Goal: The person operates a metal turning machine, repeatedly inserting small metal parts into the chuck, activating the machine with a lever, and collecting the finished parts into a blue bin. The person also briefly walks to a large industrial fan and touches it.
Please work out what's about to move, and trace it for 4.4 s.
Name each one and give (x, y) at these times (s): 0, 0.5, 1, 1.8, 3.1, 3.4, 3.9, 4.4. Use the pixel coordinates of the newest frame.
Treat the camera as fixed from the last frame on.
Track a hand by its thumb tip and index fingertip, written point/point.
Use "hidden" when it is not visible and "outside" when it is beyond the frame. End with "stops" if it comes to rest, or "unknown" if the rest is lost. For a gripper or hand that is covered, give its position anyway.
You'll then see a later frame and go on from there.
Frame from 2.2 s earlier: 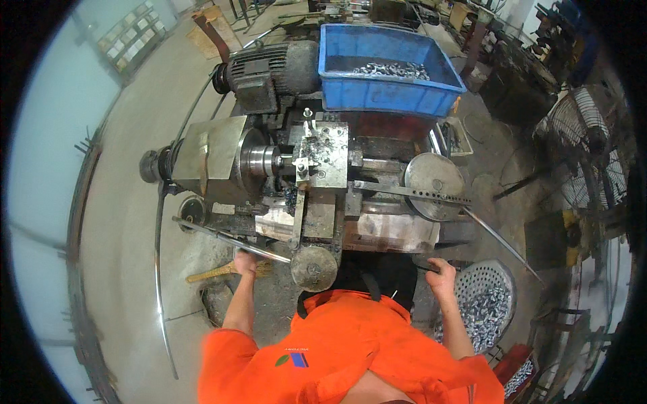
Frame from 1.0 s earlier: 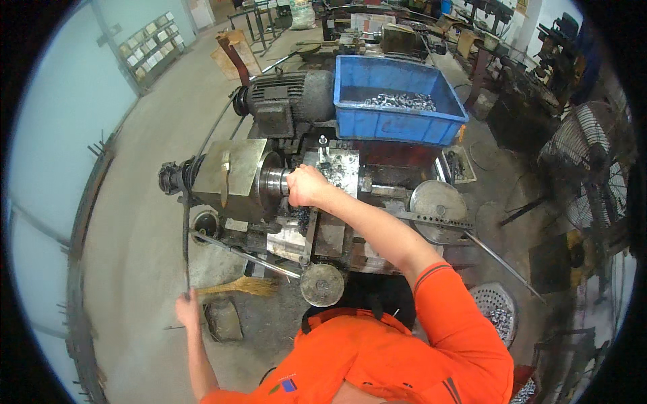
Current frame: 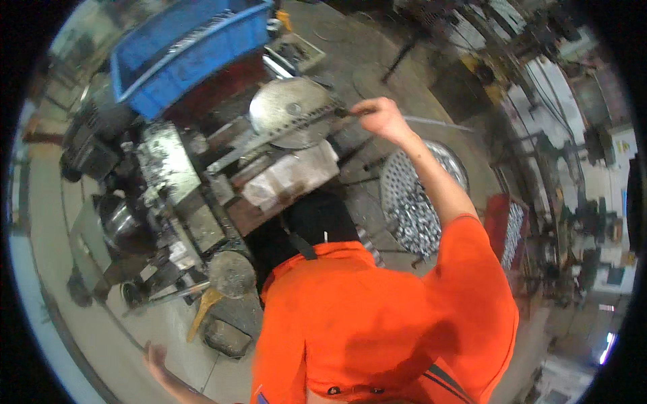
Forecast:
long curved steel chuck lever: (123, 328) (119, 319) (119, 320) (118, 312) (154, 342) (150, 338) (145, 333) (143, 357)
steel lathe tool slide: (168, 164) (175, 152) stops
small metal part: (330, 198) (402, 207) (396, 199) hidden hidden hidden hidden hidden
small metal part: hidden hidden hidden (392, 199) (143, 193) stops
left hand: (151, 347)/(148, 341) (141, 335)/(141, 331) (142, 334)/(142, 331) (142, 330)/(145, 328) (181, 353)/(183, 360) (187, 357)/(186, 363) (180, 365)/(178, 368) (141, 350)/(137, 349)
right hand: (365, 122)/(357, 111) (409, 214)/(408, 211) (402, 203)/(403, 200) (393, 207)/(391, 202) (162, 189)/(161, 187) (152, 193)/(155, 187) (143, 192)/(152, 184) (176, 172)/(172, 168)

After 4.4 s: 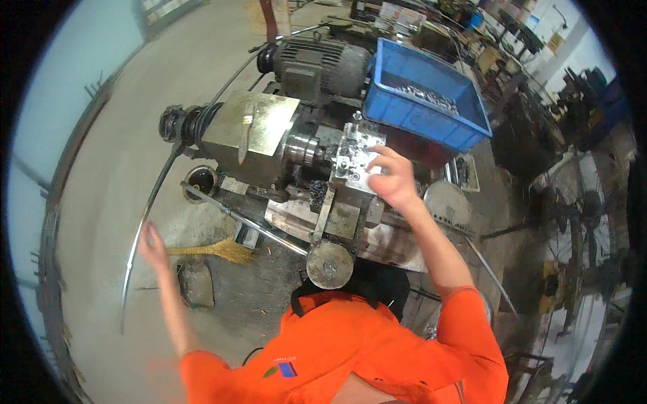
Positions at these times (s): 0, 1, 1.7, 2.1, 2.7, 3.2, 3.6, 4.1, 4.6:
long curved steel chuck lever: (143, 222) (143, 222) (143, 222) (143, 222) (143, 222) (152, 243) (171, 254) (177, 243) (181, 274)
steel feed lever on disc with perforated link: (490, 271) (449, 292) (466, 280) (497, 269) stops
steel lathe tool slide: (359, 160) (341, 157) (331, 157) (351, 160) (364, 155) stops
small metal part: (323, 154) (323, 154) (323, 154) (323, 154) (323, 154) (311, 153) (307, 149) hidden hidden
left hand: (152, 228)/(149, 222) (222, 276)/(220, 274) (222, 240)/(219, 237) (251, 235)/(239, 240) (191, 231)/(187, 221) (141, 292)/(151, 303) (165, 304)/(178, 314) (171, 301)/(179, 312) (176, 308)/(188, 318)
right hand: (373, 175)/(371, 169) (442, 316)/(444, 314) (468, 302)/(475, 293) (474, 270)/(480, 259) (344, 173)/(337, 158) (316, 169)/(319, 159) (312, 166)/(313, 156) (432, 101)/(430, 94) (432, 105)/(430, 101)

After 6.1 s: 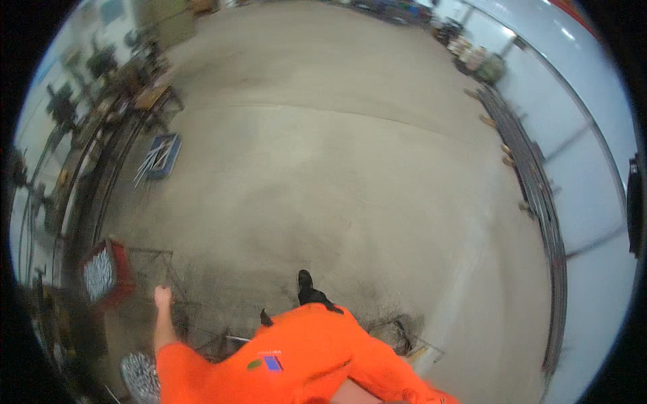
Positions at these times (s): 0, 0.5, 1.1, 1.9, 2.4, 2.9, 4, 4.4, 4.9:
left hand: (167, 287)/(167, 288) (212, 272)/(213, 270) (143, 234)/(143, 236) (102, 216)/(103, 220) (80, 253)/(83, 258) (72, 278)/(77, 283) (74, 327)/(80, 330) (68, 310)/(73, 311) (69, 313)/(74, 313)
right hand: (386, 344)/(387, 347) (367, 198)/(371, 200) (233, 170)/(235, 171) (128, 161)/(131, 164) (97, 194)/(99, 193) (46, 294)/(48, 297) unknown

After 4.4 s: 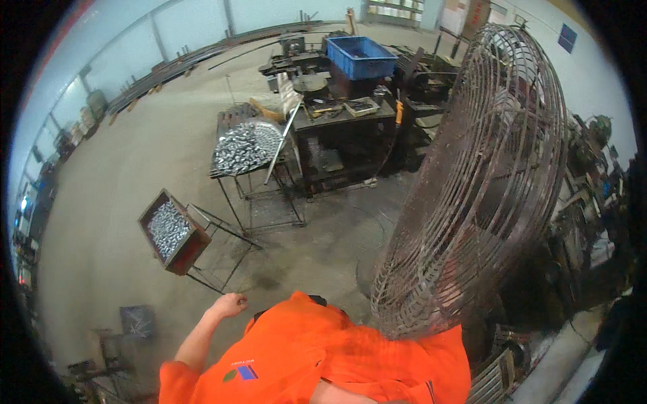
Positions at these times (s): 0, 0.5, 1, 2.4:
left hand: (246, 308)/(245, 300) (246, 301)/(245, 294) (243, 291)/(239, 283) (259, 280)/(257, 272)
right hand: (462, 224)/(465, 224) (461, 224)/(462, 227) (460, 205)/(459, 210) (466, 211)/(465, 217)

